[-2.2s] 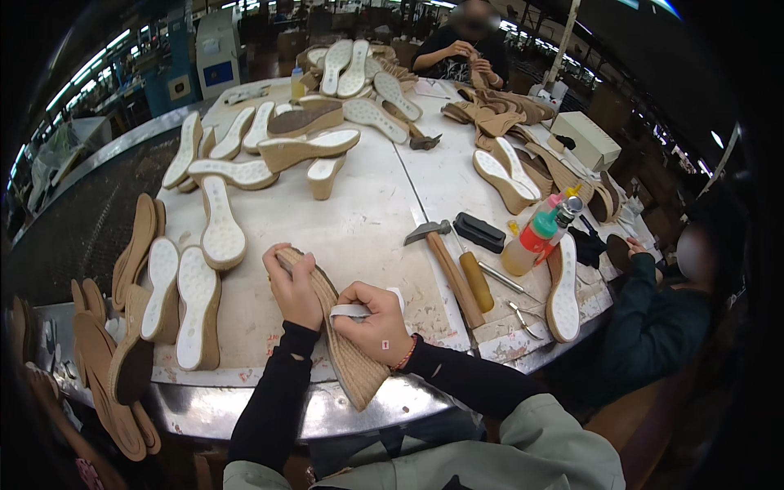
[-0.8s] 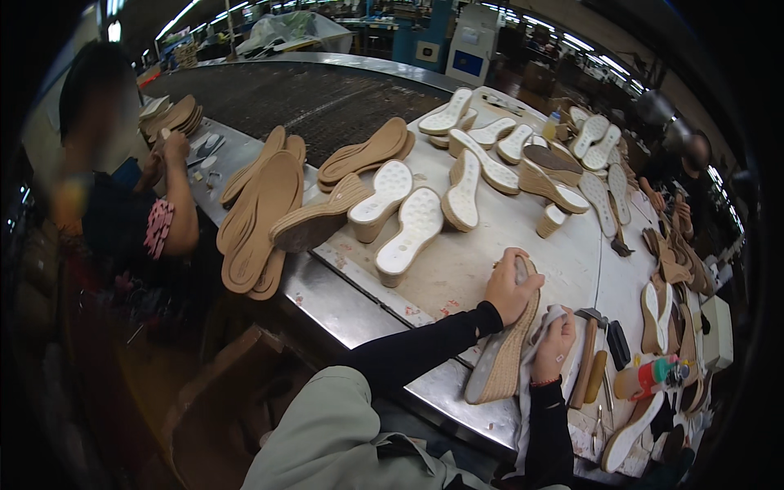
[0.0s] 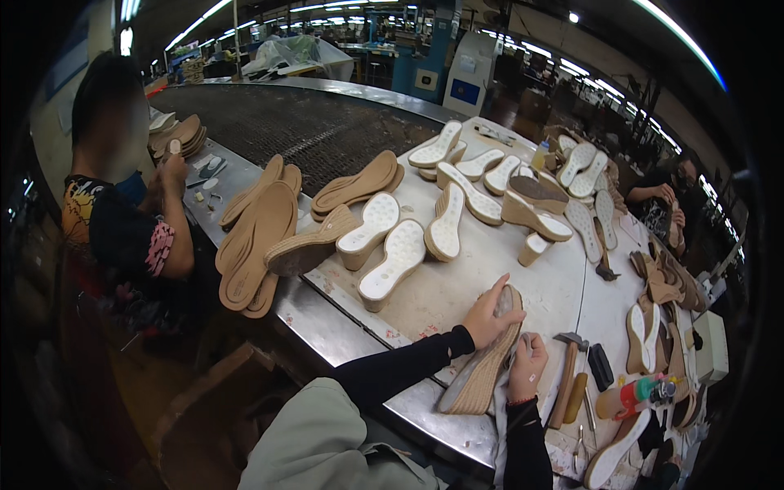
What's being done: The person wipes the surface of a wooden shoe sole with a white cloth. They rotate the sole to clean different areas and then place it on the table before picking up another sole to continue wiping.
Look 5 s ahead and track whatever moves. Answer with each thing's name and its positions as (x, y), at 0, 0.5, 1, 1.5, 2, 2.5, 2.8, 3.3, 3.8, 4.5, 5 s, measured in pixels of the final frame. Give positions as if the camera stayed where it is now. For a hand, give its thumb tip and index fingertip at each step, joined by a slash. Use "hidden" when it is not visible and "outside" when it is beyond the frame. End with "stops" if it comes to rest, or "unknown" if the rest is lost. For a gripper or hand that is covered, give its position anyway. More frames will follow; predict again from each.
tan woven wedge sole: (490, 356) (486, 354) (472, 362) (469, 365) (465, 360) (464, 360) (467, 362) (461, 359) (475, 350) stops
white cloth: (502, 386) (500, 384) (494, 381) (504, 350) (502, 342) (501, 343) (501, 346) (501, 352) (507, 387) (513, 385) (600, 456)
left hand: (520, 316)/(503, 274) (516, 314)/(500, 275) (498, 321)/(490, 285) (494, 317)/(489, 283) (499, 312)/(489, 276) (499, 315)/(489, 277) (499, 322)/(493, 279) (493, 310)/(485, 285) (507, 283)/(510, 290) (503, 298)/(500, 288) (500, 302)/(489, 275)
right hand: (519, 338)/(516, 345) (516, 335)/(512, 342) (501, 341)/(500, 343) (499, 337)/(497, 338) (500, 330)/(496, 331) (498, 333)/(493, 333) (498, 336)/(492, 336) (507, 336)/(496, 339) (524, 343)/(518, 339) (521, 348)/(519, 343) (651, 418)/(659, 417)

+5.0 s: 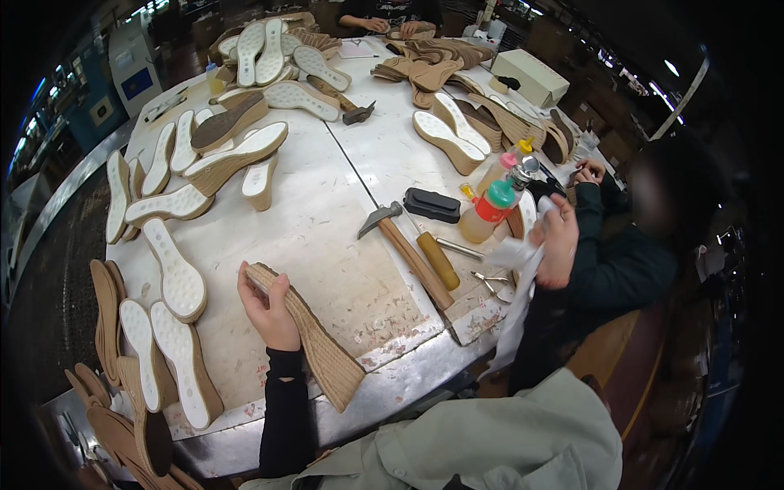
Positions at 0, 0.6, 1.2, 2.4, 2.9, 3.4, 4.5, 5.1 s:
white cloth: (521, 276) (525, 247) (416, 319) (333, 324) (325, 318) (321, 315) (320, 312) (320, 256)
right hand: (539, 208)/(546, 196) (522, 169)/(524, 168) (419, 292)/(417, 273) (320, 327)/(324, 318) (315, 328)/(317, 317) (313, 327)/(315, 317) (307, 317)/(312, 305) (312, 268)/(316, 248)

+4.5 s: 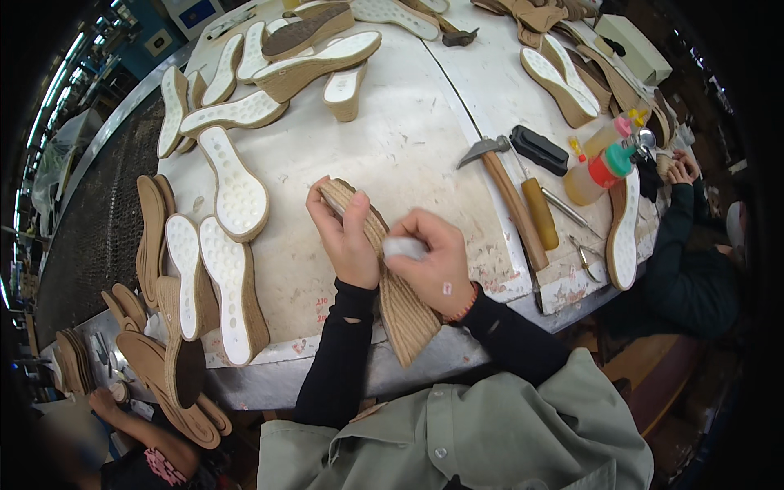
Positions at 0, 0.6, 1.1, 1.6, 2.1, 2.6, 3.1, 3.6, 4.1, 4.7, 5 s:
tan woven wedge sole: (391, 279) (396, 280) (393, 280) (394, 281) (394, 280) (392, 280) (391, 279) (388, 278) (386, 278) (384, 281) (376, 266)
white cloth: (404, 247) (414, 181) (433, 263) (418, 277) (416, 268) (416, 268) (413, 276) (413, 276) (411, 275) (406, 265) (462, 281)
left hand: (356, 196)/(331, 179) (348, 198)/(335, 180) (343, 197)/(331, 178) (346, 199)/(329, 181) (347, 198)/(330, 182) (345, 197)/(327, 183) (343, 198)/(326, 183) (338, 197)/(324, 182) (334, 196)/(323, 181) (327, 196)/(316, 183) (281, 212)/(275, 189)
right hand: (387, 250)/(395, 237) (403, 194)/(410, 171) (419, 263)/(424, 253) (403, 281)/(407, 275) (404, 279)/(406, 274) (405, 278)/(405, 273) (404, 282)/(404, 274) (400, 281)/(403, 274) (399, 281)/(401, 273) (393, 276)/(398, 271) (433, 288)/(423, 245)

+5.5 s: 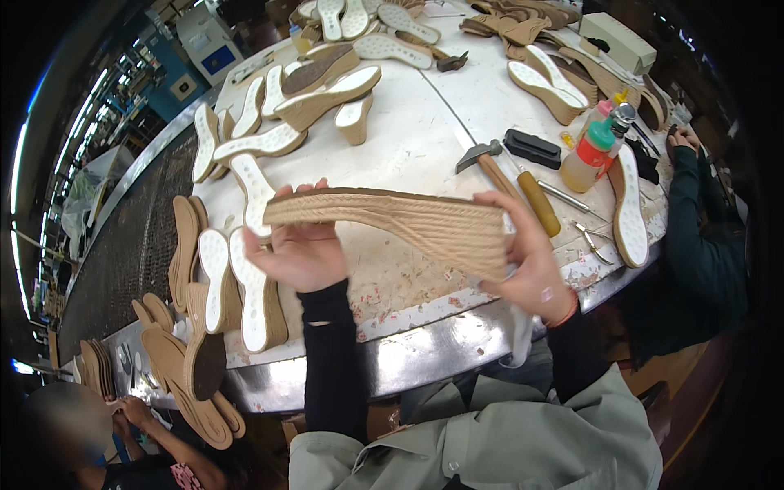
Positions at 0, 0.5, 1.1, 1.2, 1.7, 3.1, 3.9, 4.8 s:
tan woven wedge sole: (404, 223) (445, 268) (372, 243) (377, 242) (385, 240) (370, 235) (373, 233) (363, 236)
white cloth: (519, 312) (524, 229) (453, 260) (454, 266) (445, 253) (440, 273) (445, 271) (534, 257)
left hand: (238, 232)/(277, 190) (423, 266)/(448, 208) (285, 215)/(350, 184) (297, 210)/(358, 183) (317, 218)/(368, 188) (298, 234)/(340, 189) (308, 241)/(349, 190) (282, 230)/(323, 190)
right hand: (477, 286)/(479, 195) (480, 192)/(470, 153) (413, 243)/(409, 236) (415, 253)/(413, 244) (426, 264)/(425, 254) (424, 281)/(421, 271) (430, 286)/(424, 270) (553, 201)/(539, 205)

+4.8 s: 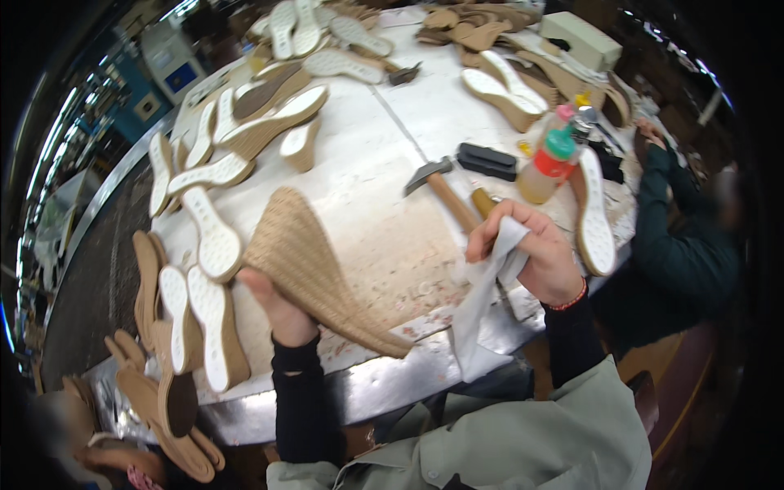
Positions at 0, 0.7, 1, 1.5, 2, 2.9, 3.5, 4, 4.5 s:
white cloth: (486, 284) (592, 220) (595, 219) (587, 224) (387, 312) stops
left hand: (228, 277)/(269, 227) (235, 268)/(279, 220) (235, 268)/(288, 218) (232, 276)/(287, 222) (244, 290)/(303, 225) (244, 291)/(301, 223) stops
right hand: (505, 224)/(489, 229) (579, 116)/(597, 113) (582, 116)/(598, 113) (590, 143)/(595, 126) (377, 323)/(373, 302) stops

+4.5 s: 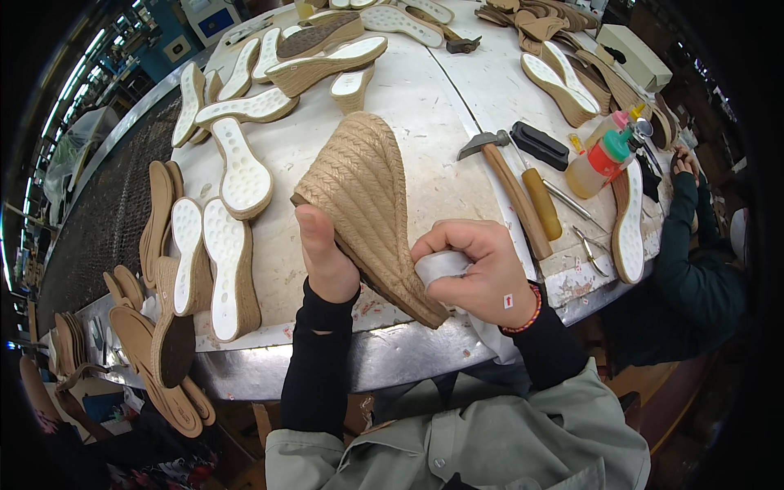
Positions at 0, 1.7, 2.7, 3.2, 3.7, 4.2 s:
tan woven wedge sole: (366, 220) (359, 219) (359, 217) (352, 214) stops
white cloth: (442, 267) (429, 271) (442, 267) (431, 279) (433, 333) (450, 322)
left hand: (288, 213)/(351, 159) (277, 225)/(339, 159) (276, 227)/(339, 159) (267, 208)/(327, 155) (264, 208)/(327, 151) (239, 216)/(307, 148)
right hand: (427, 282)/(420, 262) (411, 282)/(413, 265) (425, 277)/(420, 261) (425, 293)/(411, 261) (427, 333)/(400, 297) (443, 331)/(416, 312)

